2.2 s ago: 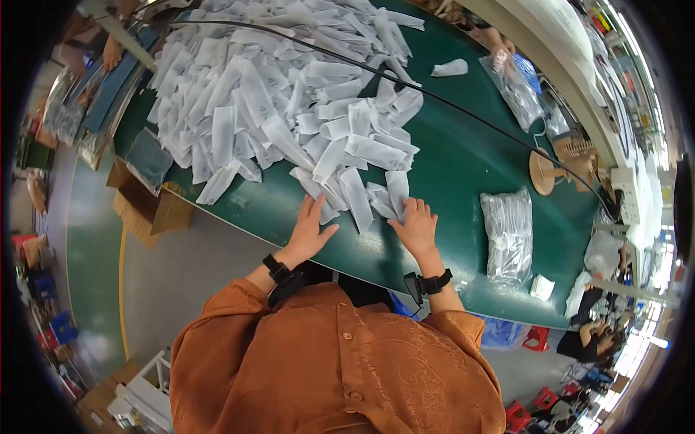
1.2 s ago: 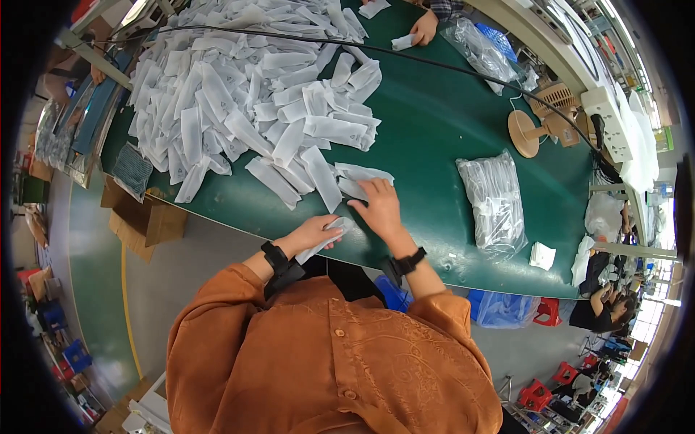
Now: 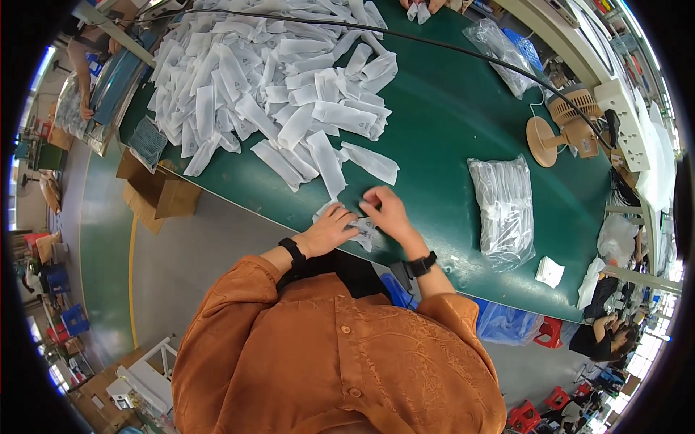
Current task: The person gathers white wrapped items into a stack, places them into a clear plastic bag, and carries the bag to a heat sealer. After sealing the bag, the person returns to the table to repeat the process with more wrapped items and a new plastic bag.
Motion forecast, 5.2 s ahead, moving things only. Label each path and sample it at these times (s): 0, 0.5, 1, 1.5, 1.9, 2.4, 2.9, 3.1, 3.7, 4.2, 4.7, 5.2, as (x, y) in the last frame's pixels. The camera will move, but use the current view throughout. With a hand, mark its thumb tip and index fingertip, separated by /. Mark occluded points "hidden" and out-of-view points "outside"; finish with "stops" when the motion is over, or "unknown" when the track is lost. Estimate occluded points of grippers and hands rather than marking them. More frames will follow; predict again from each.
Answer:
clear plastic bag of wrapped items: (503, 210) (503, 210) (503, 210) (503, 210) (503, 210) (503, 210) (503, 210) (511, 203) (514, 202) (512, 201) (511, 201) (504, 189)
stack of white wrapped items: (352, 226) (342, 219) (351, 220) (347, 220) (366, 204) (393, 202) (511, 290) (510, 277) (520, 243) (520, 233) hidden hidden
white wrapped item: (369, 163) (369, 163) (353, 207) hidden hidden hidden hidden hidden hidden hidden hidden hidden
left hand: (348, 237)/(356, 230) (334, 234)/(345, 217) (344, 241)/(357, 217) (340, 238)/(352, 210) (355, 224)/(372, 185) (389, 191)/(397, 181) (516, 259)/(520, 252) (517, 259)/(519, 254) (535, 253)/(535, 252) (520, 267)/(523, 267) (521, 252)/(524, 249) (523, 228)/(536, 219)
right hand: (361, 210)/(367, 199) (359, 218)/(360, 204) (364, 216)/(366, 202) (353, 167)/(353, 155) (371, 218)/(378, 190) (390, 222)/(403, 189) (498, 305)/(517, 291) (505, 293)/(519, 279) (507, 250)/(524, 239) (507, 233)/(530, 225) (507, 238)/(527, 228) (505, 229)/(506, 231)

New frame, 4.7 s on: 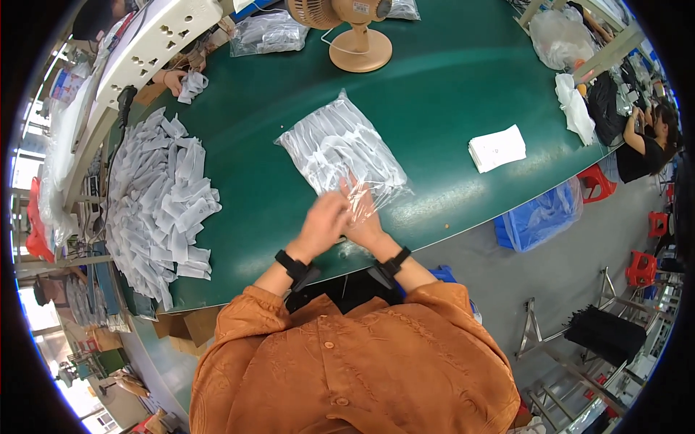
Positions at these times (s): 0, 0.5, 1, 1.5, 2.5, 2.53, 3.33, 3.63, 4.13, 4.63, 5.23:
left hand: (347, 213)/(347, 206) (350, 178)/(359, 154) (358, 193)/(367, 165) (363, 200)/(370, 167) (342, 208)/(329, 182) (341, 212)/(329, 191) (330, 229)/(327, 227) (340, 236)/(340, 234) (346, 231)/(332, 229) (337, 214)/(327, 220) (330, 226)/(329, 231)
right hand: (337, 206)/(347, 177) (346, 192)/(350, 191) (373, 188)/(378, 189) (360, 201)/(363, 202) (391, 174)/(389, 166) (389, 186)/(388, 181) (336, 226)/(333, 214) (300, 172)/(284, 141) (351, 161)/(339, 128) (390, 201)/(400, 167) (388, 189)/(398, 170)

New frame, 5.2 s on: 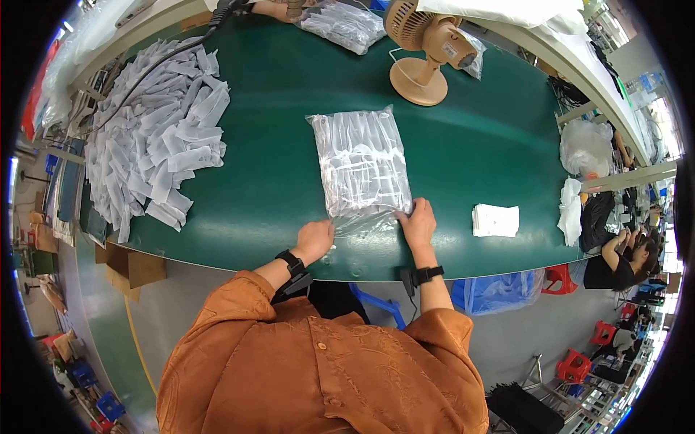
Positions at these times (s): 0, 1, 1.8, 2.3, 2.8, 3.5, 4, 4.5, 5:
clear plastic bag of wrapped items: (362, 168) (374, 178) (346, 191) (144, 329) (82, 327) (44, 258) (54, 216) (58, 216) (57, 210)
left hand: (334, 226)/(328, 231) (348, 245)/(346, 253) (290, 236)/(300, 217) (117, 347)/(120, 351) (85, 354)/(83, 351) (37, 275)/(38, 274) (52, 233)/(51, 232) (61, 238)/(59, 237) (58, 230)/(56, 229)
right hand: (399, 214)/(416, 201) (357, 236)/(363, 228) (415, 225)/(408, 210) (124, 323)/(123, 322) (71, 302)/(72, 307) (37, 236)/(37, 241) (50, 213)/(52, 213) (60, 227)/(61, 228) (57, 220)/(59, 220)

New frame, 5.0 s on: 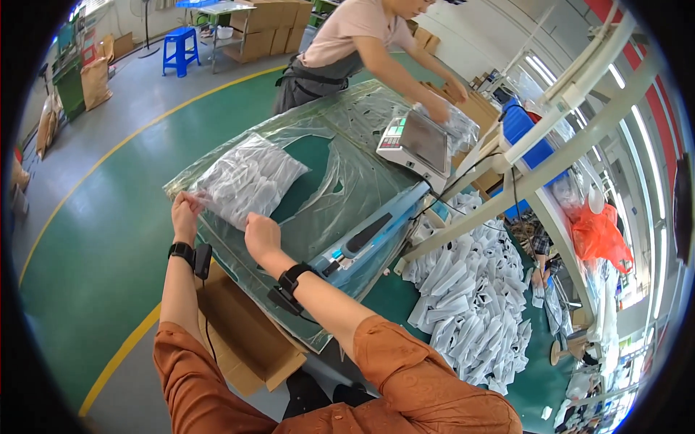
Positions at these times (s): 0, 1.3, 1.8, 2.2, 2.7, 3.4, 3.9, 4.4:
clear plastic bag: hidden hidden hidden hidden (603, 305) (602, 305) (624, 307) (561, 383)
left hand: (192, 201)/(193, 198) (227, 197)/(228, 203) (208, 198)/(209, 204) (191, 269)/(195, 274) (438, 384)/(436, 394) (491, 403)/(487, 408) (526, 387)/(524, 381) (573, 375)/(578, 369)
right hand: (254, 220)/(252, 224) (240, 246)/(239, 232) (300, 347)/(296, 339) (505, 342)/(502, 335) (604, 307)/(605, 304) (604, 307)/(604, 307) (639, 307)/(638, 306) (579, 368)/(573, 370)

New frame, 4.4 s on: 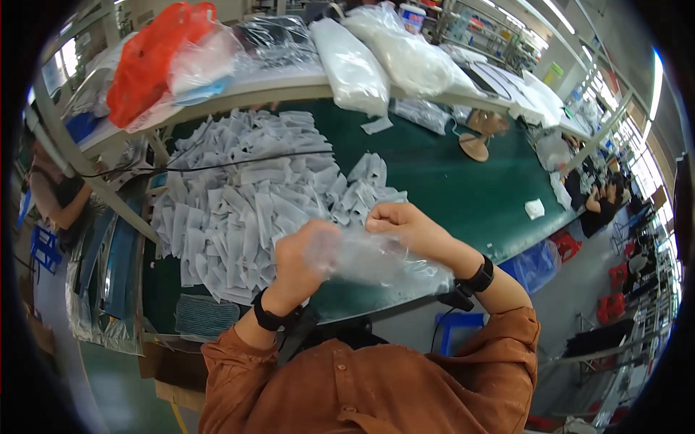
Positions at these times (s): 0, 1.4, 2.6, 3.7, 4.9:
clear plastic bag: (375, 260) (467, 210) (478, 204) stops
stack of white wrapped items: hidden hidden hidden (455, 256) (473, 256)
left hand: (344, 247)/(341, 229) (504, 211)/(504, 210) (429, 266)/(422, 246) (463, 266)/(461, 251) (468, 271)/(467, 260)
right hand: (372, 216)/(369, 225) (481, 207)/(478, 192) (414, 225)/(424, 202) (464, 252)/(458, 248) (453, 231)/(449, 229)

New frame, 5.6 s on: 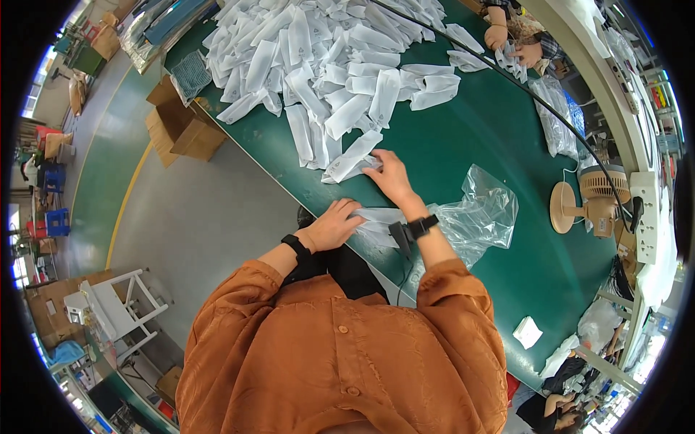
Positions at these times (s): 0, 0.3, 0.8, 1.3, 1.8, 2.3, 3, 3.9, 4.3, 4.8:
clear plastic bag: (476, 217) (476, 217) (476, 217) (476, 217) (476, 217) (476, 217) (476, 217) (472, 204) (453, 199) (463, 231)
stack of white wrapped items: (375, 226) (365, 223) (365, 223) (363, 226) (362, 226) (367, 229) (366, 218) (441, 234) (459, 203) (485, 224)
white wrapped item: (353, 156) (353, 156) (353, 156) (353, 156) (353, 156) (348, 167) (367, 200) hidden hidden hidden
left hand: (351, 233)/(364, 219) (342, 238)/(352, 215) (343, 237)/(353, 214) (344, 235)/(359, 200) (346, 237)/(356, 199) (345, 240)/(364, 217) (340, 225)/(359, 200) (434, 206)/(443, 202) (462, 239)/(480, 242) (459, 281)/(471, 284)
right hand: (377, 167)/(378, 160) (384, 198)/(383, 193) (397, 206)/(394, 200) (387, 216)/(385, 204) (382, 222)/(382, 211) (376, 156)/(362, 142) (375, 210)/(374, 184) (427, 247)/(463, 238) (451, 211)/(468, 212) (472, 221)/(500, 236)

